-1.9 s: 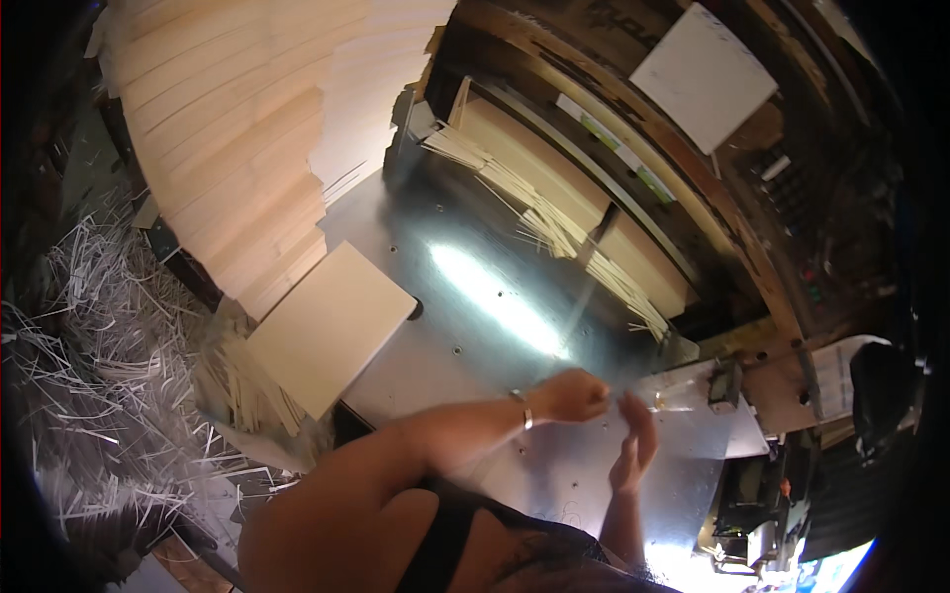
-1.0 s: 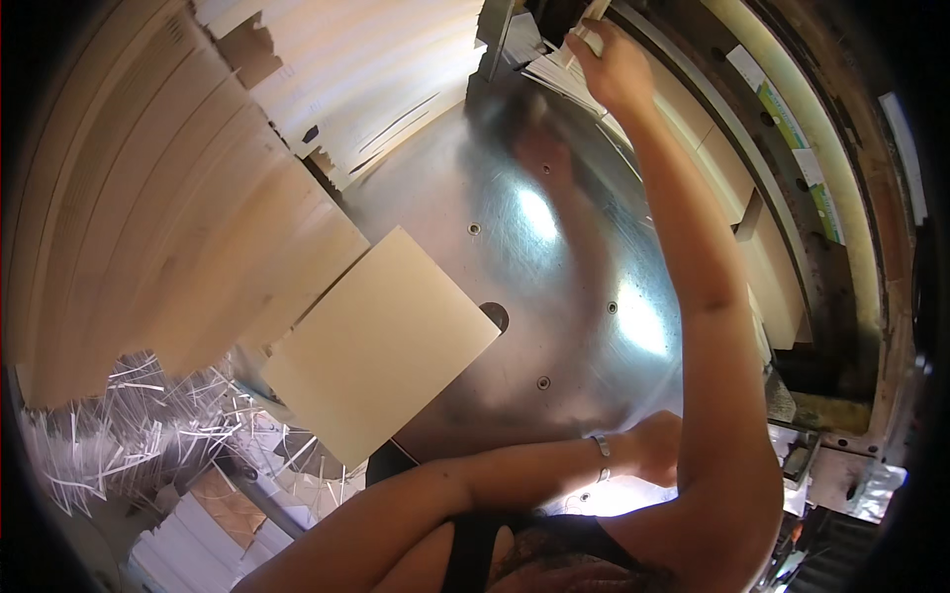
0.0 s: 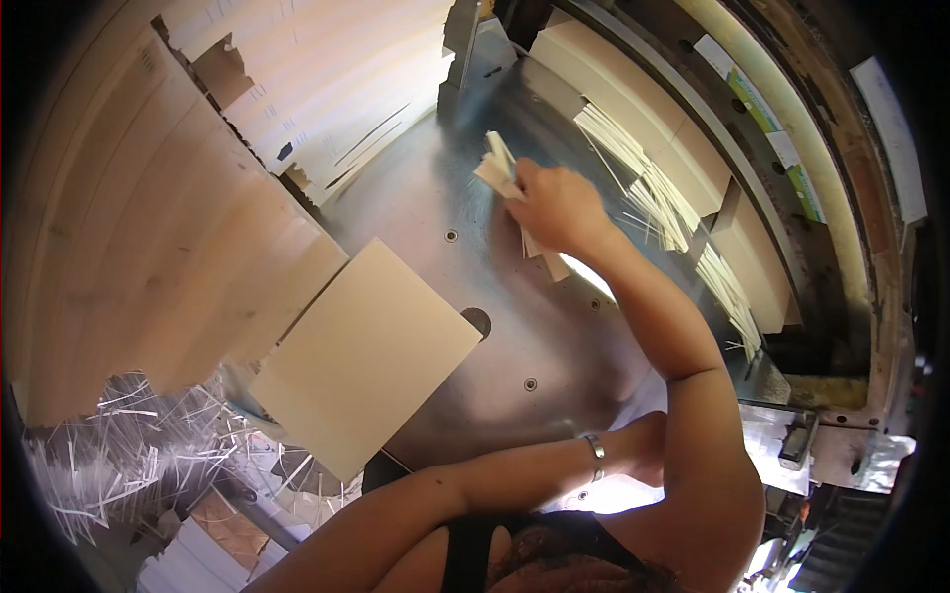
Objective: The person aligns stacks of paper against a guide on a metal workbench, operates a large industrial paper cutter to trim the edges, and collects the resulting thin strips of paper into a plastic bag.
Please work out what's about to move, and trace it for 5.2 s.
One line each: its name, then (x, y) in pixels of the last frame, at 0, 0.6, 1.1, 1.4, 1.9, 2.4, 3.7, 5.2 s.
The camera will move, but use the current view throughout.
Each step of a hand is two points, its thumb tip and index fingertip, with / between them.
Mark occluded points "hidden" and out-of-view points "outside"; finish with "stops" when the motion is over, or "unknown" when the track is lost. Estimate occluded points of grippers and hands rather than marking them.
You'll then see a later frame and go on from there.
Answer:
bunch of thin paper strips: (508, 181) (507, 192) (641, 199) (604, 230) (684, 343) (669, 291) (647, 423) (376, 529)
left hand: (694, 442)/(706, 442) (683, 473)/(692, 457) (680, 473)/(672, 464) (675, 479)/(662, 467) (674, 493)/(656, 470) (680, 491)/(666, 471) (683, 366)/(692, 352) (408, 487)/(424, 467)
right hand: (516, 198)/(530, 179) (523, 220)/(531, 192) (633, 215)/(664, 168) (606, 259)/(608, 222) (668, 355)/(703, 306) (652, 309)/(664, 273) (629, 429)/(675, 359) (421, 527)/(391, 505)

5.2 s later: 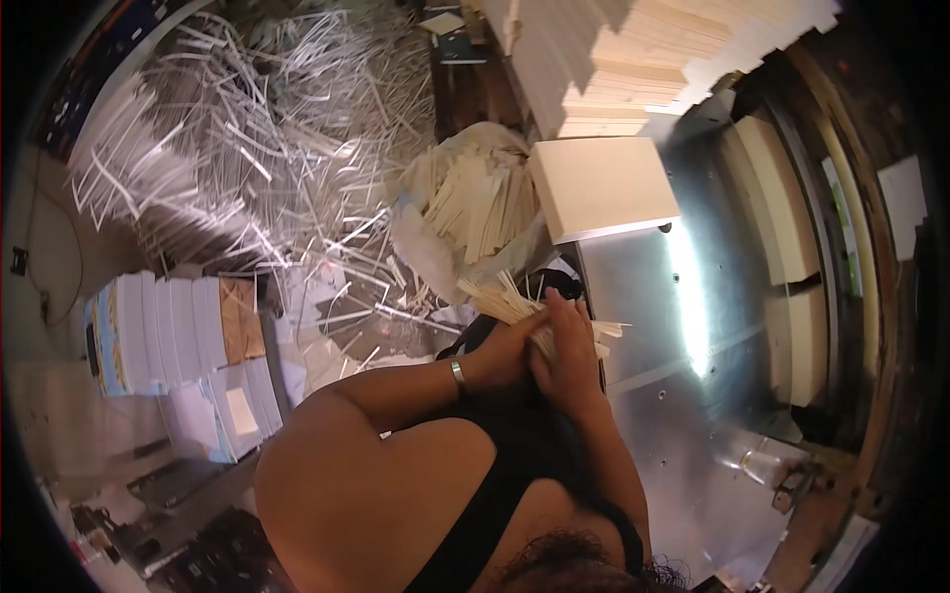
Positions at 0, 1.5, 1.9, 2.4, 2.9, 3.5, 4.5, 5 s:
two-block cream paper stack: (803, 344) (803, 344) (802, 347) (802, 348) (802, 345) (801, 350) (694, 378) (724, 414)
left hand: (545, 312)/(560, 309) (725, 334)/(726, 319) (795, 317)/(790, 286) (797, 319)/(793, 300) (798, 319)/(789, 290) (782, 320)/(770, 296) (589, 459)/(608, 431) (692, 426)/(709, 419)
right hand: (535, 349)/(555, 293) (781, 377)/(792, 394) (793, 386)/(796, 416) (799, 388)/(797, 397) (800, 387)/(796, 392) (780, 391)/(779, 404) (753, 421)/(739, 402) (649, 523)/(630, 491)

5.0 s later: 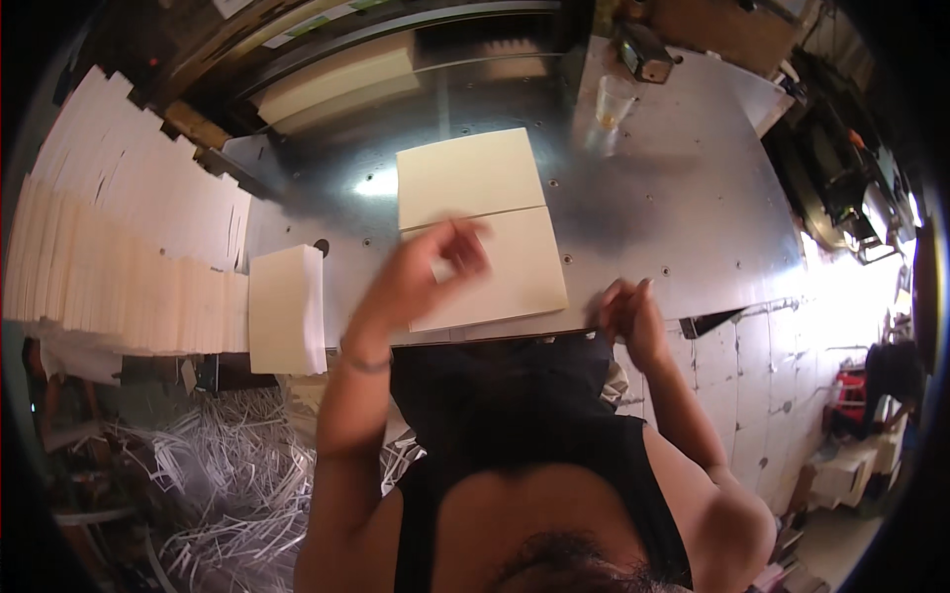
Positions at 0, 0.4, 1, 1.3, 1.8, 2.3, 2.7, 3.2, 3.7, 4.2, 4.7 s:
two-block cream paper stack: (481, 215) (481, 221) (491, 203) (502, 177) (482, 145) (482, 72) (486, 41) (484, 42) stops
left hand: (485, 265)/(489, 232) (456, 136)/(429, 154) (405, 182)/(392, 216) (406, 211)/(388, 203) (409, 188)/(400, 180) (430, 104)/(421, 102) (443, 60)/(435, 64) (439, 35)/(427, 48) (445, 38)/(428, 47) (460, 53)/(431, 48) (457, 51)/(425, 45)
right hand: (645, 277)/(600, 298) (546, 315)/(513, 326) (582, 252)/(584, 229) (575, 247)/(605, 179) (559, 208)/(554, 169) (550, 106)/(544, 94) (543, 62)/(541, 53) (539, 44)/(534, 33) (537, 58)/(531, 25) (497, 47)/(519, 39) (496, 50)/(515, 36)

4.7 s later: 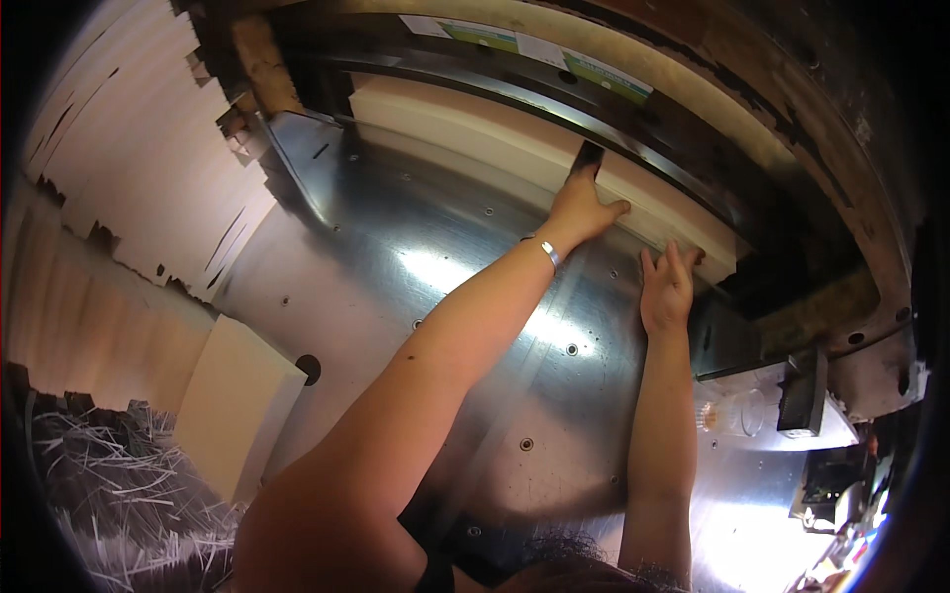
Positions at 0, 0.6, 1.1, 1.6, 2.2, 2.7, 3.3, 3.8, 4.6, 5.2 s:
three-block cream paper stack: (466, 127) (466, 127) (466, 127) (466, 127) (466, 127) (466, 127) (466, 127) (466, 127) (466, 128) (486, 123)
left hand: (626, 206)/(595, 164) (621, 208)/(590, 160) (621, 203)/(599, 155) (580, 152)/(585, 136) (596, 161)/(607, 145) (593, 161)/(602, 145) (592, 162)/(593, 144) (610, 169)/(603, 148) (363, 99)/(345, 107) (373, 84)/(372, 104)
right hand: (672, 247)/(694, 234) (667, 240)/(692, 241) (656, 239)/(685, 241) (647, 221)/(689, 242) (646, 215)/(693, 244) (625, 217)/(629, 215) (596, 214)/(634, 214) (612, 223)/(637, 214) (612, 232)/(639, 227) (551, 185)/(579, 173)

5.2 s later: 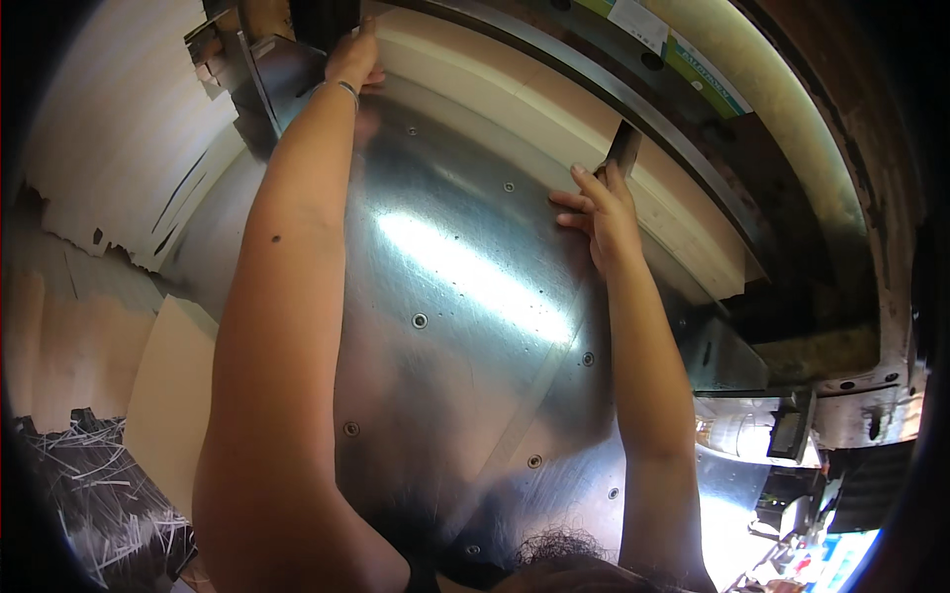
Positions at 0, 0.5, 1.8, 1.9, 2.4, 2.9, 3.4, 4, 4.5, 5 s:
three-block cream paper stack: (502, 82) (504, 84) (448, 162) (435, 189) (426, 234) (384, 246) (475, 413) (553, 521) (577, 545) (543, 444)
left hand: (378, 17)/(369, 41) (371, 17)/(367, 42) (293, 94)/(270, 136) (280, 100)/(255, 147) (271, 135)/(252, 212) (267, 129)/(267, 168) (411, 167)/(366, 171) (609, 300)/(550, 249) (343, 584)/(353, 592) outside/(456, 552)
right hand: (579, 166)/(600, 156) (578, 157)/(599, 149) (593, 320)/(588, 269) (577, 389)/(571, 327) (595, 380)/(591, 360) (555, 445)/(544, 387) outside/(501, 562) outside outside/(622, 587) (646, 286)/(640, 264)

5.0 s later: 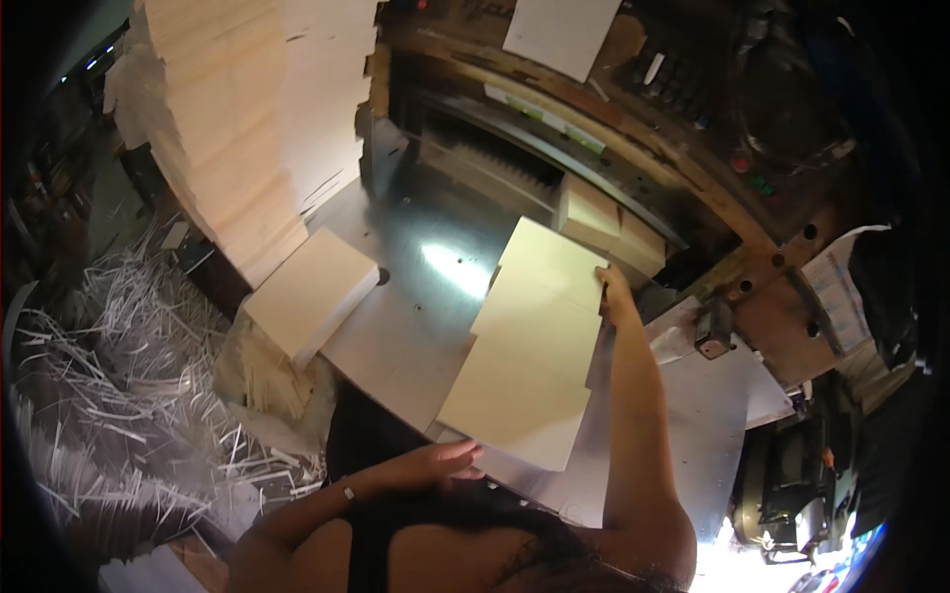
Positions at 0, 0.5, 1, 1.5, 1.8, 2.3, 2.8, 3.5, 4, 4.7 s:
three-block cream paper stack: (533, 335) (504, 297) (503, 279) (496, 258) (499, 250) (494, 226) (493, 210) (500, 176) (492, 163) (508, 158)
left hand: (474, 459)/(474, 441) (427, 387)/(422, 361) (426, 342)/(422, 327) (442, 346)/(414, 315) (450, 321)/(424, 294) (429, 256)/(415, 257) (401, 203)/(398, 214) (415, 143)/(400, 136) (453, 133)/(416, 148) (457, 112)/(437, 128)
right hand: (597, 265)/(596, 259) (593, 263)/(598, 261) (596, 254)/(606, 255) (588, 247)/(599, 249) (590, 250)/(601, 252) (578, 252)/(600, 250) (570, 264)/(590, 253) (565, 230)/(571, 228) (556, 208)/(566, 202) (563, 190)/(574, 181)

